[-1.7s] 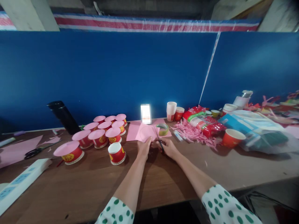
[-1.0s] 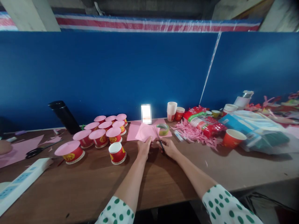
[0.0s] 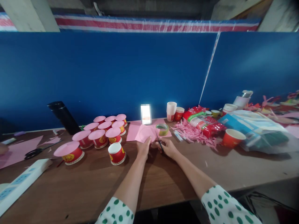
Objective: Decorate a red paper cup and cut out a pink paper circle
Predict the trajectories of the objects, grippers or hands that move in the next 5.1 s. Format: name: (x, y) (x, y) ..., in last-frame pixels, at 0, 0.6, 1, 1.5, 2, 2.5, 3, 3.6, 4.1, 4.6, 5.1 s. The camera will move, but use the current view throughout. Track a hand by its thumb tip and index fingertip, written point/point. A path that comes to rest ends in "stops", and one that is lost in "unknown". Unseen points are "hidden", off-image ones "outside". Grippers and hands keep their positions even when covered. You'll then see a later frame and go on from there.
left hand: (151, 136)/(148, 135) (151, 136)/(148, 135) (151, 136)/(149, 136) (151, 136)/(149, 137) (150, 136)/(150, 138) (150, 136)/(150, 139) (150, 136)/(149, 138) (150, 134)/(150, 135) (154, 136)/(154, 137) stops
right hand: (156, 143)/(154, 141) (156, 143)/(154, 142) (156, 143)/(154, 141) (156, 143)/(154, 141) (156, 143)/(155, 142) (156, 143)/(155, 143) (156, 144)/(156, 145) (159, 141)/(161, 138) (157, 144)/(158, 140) (160, 141)/(163, 144) (160, 142)/(164, 144)

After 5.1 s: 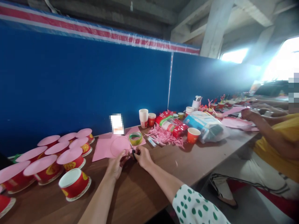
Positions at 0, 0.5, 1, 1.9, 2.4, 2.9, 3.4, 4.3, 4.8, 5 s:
dark-handled scissors: (134, 152) (132, 152) (133, 150) (133, 150) (132, 154) stops
right hand: (133, 154)/(137, 155) (134, 154)/(136, 154) (133, 153)/(136, 153) (133, 154)/(132, 147) (129, 158)/(132, 152) (127, 160)/(129, 156) (126, 159)/(130, 156) (126, 161)/(129, 156) (126, 160)/(129, 155) (127, 158)/(130, 154)

